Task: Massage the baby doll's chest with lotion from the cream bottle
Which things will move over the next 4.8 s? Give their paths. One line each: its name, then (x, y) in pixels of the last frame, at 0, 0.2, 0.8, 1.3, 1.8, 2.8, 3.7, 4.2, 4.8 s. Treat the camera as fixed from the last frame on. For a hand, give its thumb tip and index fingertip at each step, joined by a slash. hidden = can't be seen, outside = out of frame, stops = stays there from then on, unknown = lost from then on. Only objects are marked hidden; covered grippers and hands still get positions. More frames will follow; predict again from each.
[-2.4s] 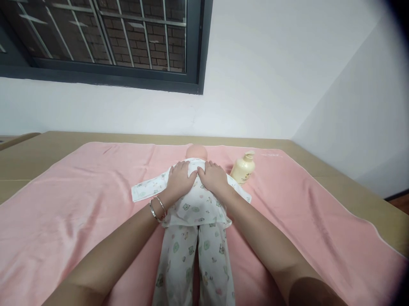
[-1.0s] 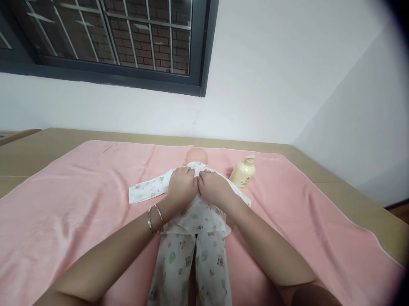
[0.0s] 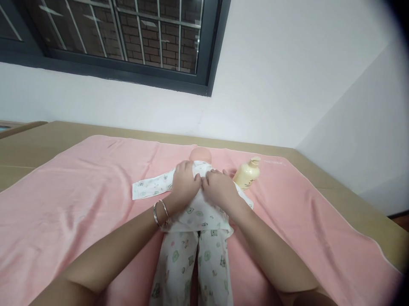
left hand: (196, 174)/(196, 167) (197, 172)/(194, 168) (196, 169)/(193, 166) (196, 169)/(194, 163) (196, 172)/(195, 167) (199, 176)/(200, 171) (195, 177)/(200, 175) (196, 172)/(193, 164) (189, 167)/(192, 160)
right hand: (204, 177)/(206, 180) (203, 171)/(210, 172) (203, 167)/(206, 168) (203, 168)/(207, 166) (203, 172)/(205, 170) (206, 174)/(204, 177) (204, 179)/(199, 181) (203, 168)/(207, 167) (197, 173)/(198, 163)

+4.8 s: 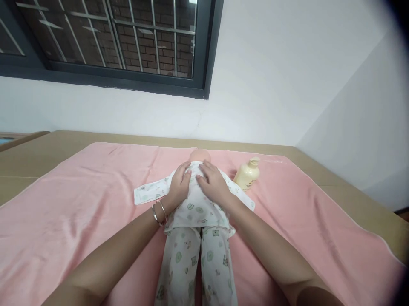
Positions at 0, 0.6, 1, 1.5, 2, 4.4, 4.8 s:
baby doll's white printed pajama top: (199, 198) (199, 199) (201, 195) (199, 189) stops
left hand: (189, 170)/(192, 163) (189, 170)/(193, 163) (196, 166)/(200, 166) (229, 152)/(241, 155) (230, 164)/(240, 170) (207, 187)/(239, 187) (170, 150)/(188, 147)
right hand: (198, 176)/(198, 165) (195, 181)/(191, 171) (226, 162)/(216, 153) (258, 164)/(246, 157) (258, 160)/(247, 158) (185, 260)/(177, 193) (167, 238)/(169, 179)

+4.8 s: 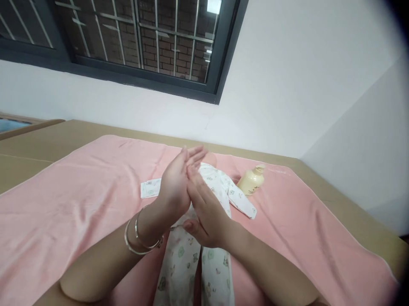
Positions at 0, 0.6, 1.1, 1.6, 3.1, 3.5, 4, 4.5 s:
baby doll's white printed pajama top: (210, 189) (203, 198) (200, 198) (202, 198) (203, 197) (204, 202) (204, 197) (204, 198)
left hand: (187, 148)/(202, 147) (194, 164)/(199, 166) (192, 165)/(198, 167) (191, 166)/(198, 168) (202, 174)/(199, 168) (206, 181)/(205, 185) (204, 174)/(199, 172) (203, 171)/(201, 169)
right hand: (180, 227)/(185, 174) (200, 180)/(194, 166) (200, 181)/(201, 170) (204, 177)/(209, 168) (209, 172)/(213, 170) (209, 182)/(208, 181) (213, 173)/(215, 173) (212, 173)/(212, 174)

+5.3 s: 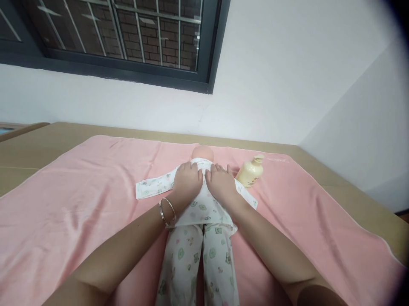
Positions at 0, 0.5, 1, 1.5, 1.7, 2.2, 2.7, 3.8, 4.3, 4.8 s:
left hand: (199, 170)/(197, 170) (202, 175)/(202, 172) (201, 170)/(195, 164) (197, 173)/(198, 174) (197, 166)/(197, 167) (199, 172)/(195, 169) (198, 168)/(196, 166) (198, 169)/(195, 164) (196, 178)/(197, 172) (198, 168)/(193, 163)
right hand: (207, 171)/(211, 166) (207, 175)/(209, 168) (208, 169)/(210, 164) (207, 177)/(206, 176) (205, 172)/(206, 167) (206, 174)/(210, 166) (205, 170)/(208, 162) (206, 171)/(210, 163) (205, 179)/(206, 180) (207, 169)/(209, 165)

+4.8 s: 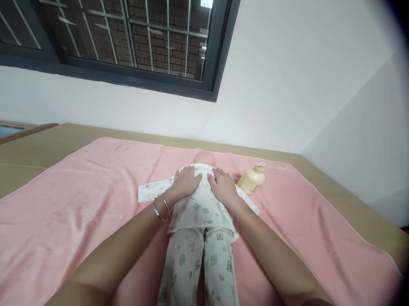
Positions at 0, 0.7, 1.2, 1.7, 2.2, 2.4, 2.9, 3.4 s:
left hand: (200, 173)/(196, 168) (201, 174)/(200, 172) (206, 184)/(201, 173) (200, 171)/(200, 168) (186, 161)/(195, 165) (186, 161)/(195, 165) (197, 165)/(197, 158) (213, 241)/(220, 231)
right hand: (209, 174)/(211, 170) (211, 176)/(210, 178) (209, 178)/(211, 171) (206, 176)/(206, 168) (199, 186)/(195, 173) (199, 185)/(196, 171) (200, 184)/(197, 171) (244, 170)/(234, 159)

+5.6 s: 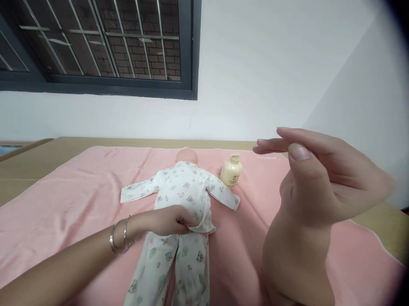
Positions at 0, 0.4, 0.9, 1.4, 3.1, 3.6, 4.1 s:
left hand: (190, 232)/(186, 238) (193, 226)/(203, 229) (212, 149)/(224, 157) (217, 155)/(231, 160) unknown
right hand: (295, 148)/(290, 128) (297, 141)/(291, 125) (242, 162)/(231, 156) (236, 163)/(233, 164) (162, 195)/(158, 159) (112, 275)/(131, 194) (154, 205)/(158, 164)

